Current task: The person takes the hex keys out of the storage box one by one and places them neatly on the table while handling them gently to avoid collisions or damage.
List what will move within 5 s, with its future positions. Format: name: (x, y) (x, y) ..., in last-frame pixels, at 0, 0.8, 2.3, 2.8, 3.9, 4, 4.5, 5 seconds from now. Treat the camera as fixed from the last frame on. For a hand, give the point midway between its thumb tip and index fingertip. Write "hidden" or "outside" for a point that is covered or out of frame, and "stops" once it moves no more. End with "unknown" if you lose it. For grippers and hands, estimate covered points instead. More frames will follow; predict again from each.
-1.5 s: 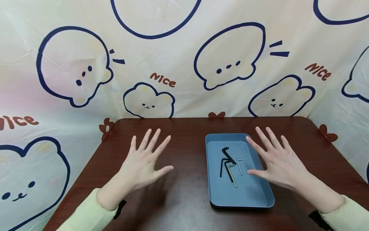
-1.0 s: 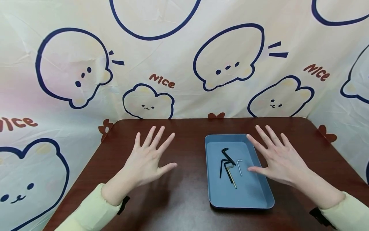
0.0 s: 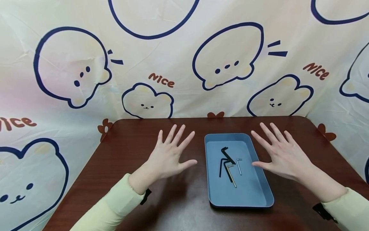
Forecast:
right hand: (248, 148) (248, 152) (252, 164) stops

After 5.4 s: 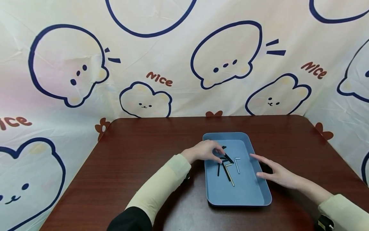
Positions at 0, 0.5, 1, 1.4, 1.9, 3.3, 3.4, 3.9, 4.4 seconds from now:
thin black hex key: (219, 167) (216, 166) (214, 165) (215, 165) (217, 166) (210, 160) (208, 160) (193, 156) (178, 155)
left hand: (220, 159) (219, 160) (218, 160) (218, 160) (218, 159) (211, 152) (209, 151) (193, 147) (177, 147)

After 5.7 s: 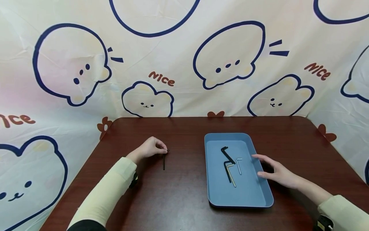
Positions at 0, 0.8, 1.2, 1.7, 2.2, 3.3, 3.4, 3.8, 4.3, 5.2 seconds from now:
left hand: (163, 152) (163, 153) (163, 154) (163, 153) (163, 153) (183, 142) (185, 141) (196, 138) (209, 138) (221, 146)

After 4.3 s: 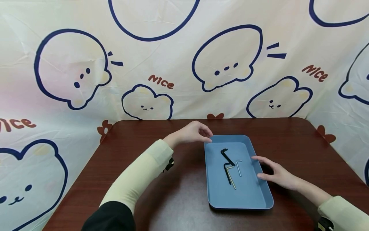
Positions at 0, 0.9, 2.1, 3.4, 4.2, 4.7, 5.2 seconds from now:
medium black hex key: (227, 173) (227, 173) (225, 173) (220, 170) (220, 166) (212, 163) (201, 159)
left hand: (209, 140) (221, 148) (225, 165) (223, 163) (224, 158) (216, 155) (204, 151)

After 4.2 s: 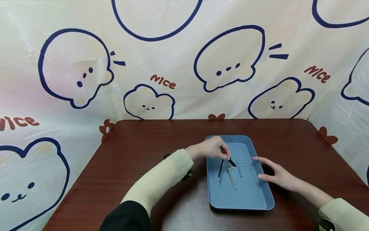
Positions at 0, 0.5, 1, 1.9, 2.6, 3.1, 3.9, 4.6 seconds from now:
medium black hex key: (221, 166) (213, 163) (203, 159) (181, 157) (176, 160) (173, 163) stops
left hand: (225, 159) (217, 155) (205, 151) (183, 150) (177, 153) (174, 155) stops

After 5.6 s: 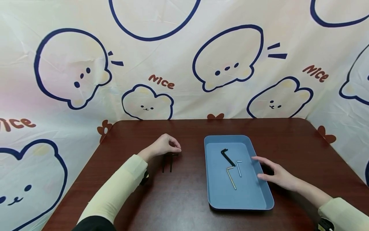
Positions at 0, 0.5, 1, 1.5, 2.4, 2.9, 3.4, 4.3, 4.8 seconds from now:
gold-toned hex key: (231, 177) (231, 177) (231, 177) (231, 177) (231, 177) (231, 177) (231, 177) (226, 178) (221, 177)
left hand: (177, 151) (187, 149) (197, 149) (207, 147) (219, 154) (222, 162) (228, 168) (227, 171) (226, 171)

